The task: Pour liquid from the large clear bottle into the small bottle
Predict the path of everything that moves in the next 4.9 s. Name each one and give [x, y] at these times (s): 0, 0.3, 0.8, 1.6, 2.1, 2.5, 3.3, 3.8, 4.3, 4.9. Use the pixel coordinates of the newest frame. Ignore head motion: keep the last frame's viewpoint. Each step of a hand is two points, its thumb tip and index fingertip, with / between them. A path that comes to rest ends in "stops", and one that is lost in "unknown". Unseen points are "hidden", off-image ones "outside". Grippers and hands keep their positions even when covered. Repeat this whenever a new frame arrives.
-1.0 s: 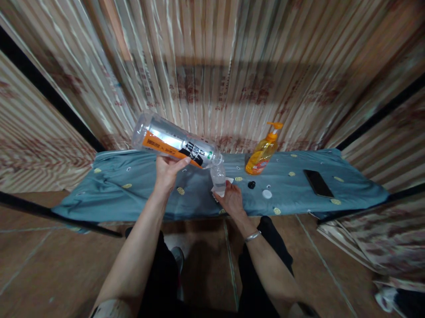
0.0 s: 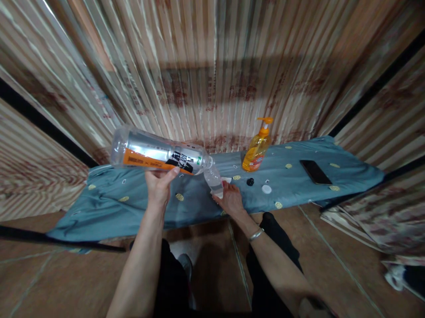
large clear bottle with orange label: [159, 153] [159, 152] [157, 152] [157, 149] [158, 147] [161, 145] [165, 142] [169, 139] [172, 137] [170, 150]
left hand: [180, 167]/[167, 162] [182, 167]/[169, 163] [181, 167]/[168, 159] [182, 166]/[167, 150] [183, 165]/[166, 148] [185, 164]/[167, 146] [188, 162]/[170, 143] [193, 162]/[171, 140] [195, 162]/[173, 139] [187, 163]/[173, 155]

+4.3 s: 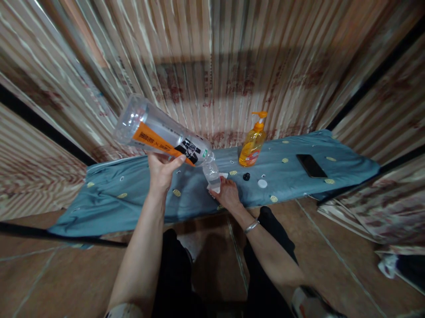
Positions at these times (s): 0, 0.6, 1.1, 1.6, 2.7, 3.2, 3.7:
large clear bottle with orange label: [163, 133] [163, 146] [173, 167] [178, 171] stops
white paper tissue: [222, 177] [222, 178] [220, 179] [214, 185] [213, 187] [218, 188] [219, 191]
left hand: [186, 157]/[165, 135] [180, 158]/[166, 151] [173, 171]/[178, 170] [172, 178]/[184, 171] [177, 181]/[190, 175] [223, 183]/[209, 167] [222, 185]/[213, 170]
right hand: [211, 190]/[220, 178] [211, 190]/[220, 179] [211, 190]/[219, 179] [210, 189]/[219, 179] [211, 189]/[221, 178] [215, 194]/[219, 178] [224, 180]/[223, 177]

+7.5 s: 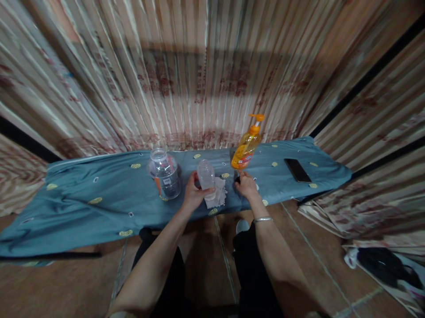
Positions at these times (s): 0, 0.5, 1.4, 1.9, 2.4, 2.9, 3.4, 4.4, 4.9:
small clear bottle with pink label: [206, 177] [213, 177] stops
small black cap: [237, 180] [222, 161] [216, 165] stops
right hand: [238, 182]/[239, 172] [224, 168]/[220, 158] [214, 172]/[216, 161] [212, 172]/[217, 165] stops

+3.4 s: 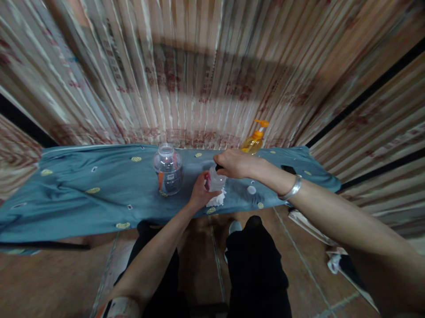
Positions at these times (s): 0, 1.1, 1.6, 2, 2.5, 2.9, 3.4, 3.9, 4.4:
small clear bottle with pink label: [214, 180] [215, 180] [215, 180] [223, 180] [236, 180] [253, 173] [255, 169] [256, 167] [230, 185]
small black cap: [219, 167] [218, 166] [218, 167] [219, 166] [247, 159] [259, 157] stops
right hand: [219, 172]/[219, 165] [220, 171]/[220, 167] [218, 171]/[220, 166] [216, 173]/[222, 167] [245, 166]/[244, 161] [260, 162]/[257, 157] [264, 157]/[258, 154] [265, 155]/[259, 151] [255, 191]/[259, 181]

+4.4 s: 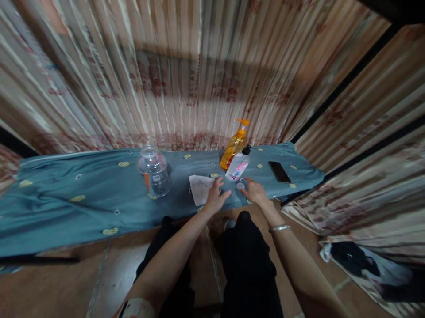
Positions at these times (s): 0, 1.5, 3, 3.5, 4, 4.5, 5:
white bottle cap: [240, 186] [151, 150] [148, 155] [150, 155] [148, 156] stops
left hand: [230, 192]/[225, 177] [166, 178]/[136, 160] [165, 182]/[145, 164] [165, 181]/[145, 163] unknown
right hand: [242, 187]/[246, 177] [154, 157]/[143, 145] [141, 162]/[154, 154] [148, 162]/[152, 155] [143, 161]/[155, 156] [147, 160]/[146, 151] [142, 158]/[146, 148]

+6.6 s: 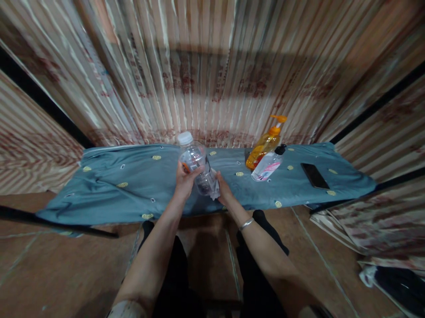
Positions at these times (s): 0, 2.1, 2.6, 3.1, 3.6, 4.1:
large clear bottle with orange label: [198, 167] [210, 175] [206, 169] [212, 175] [212, 174] [214, 178]
white paper tissue: [214, 185] hidden [218, 165] [224, 178] [222, 159] [226, 179]
white bottle cap: [185, 139] [213, 149] [199, 157] [203, 152] [210, 147] [211, 152]
left hand: [203, 167]/[191, 158] [213, 180]/[202, 164] [215, 179]/[203, 165] [214, 179]/[202, 165] [213, 175]/[202, 162] [218, 182]/[207, 163]

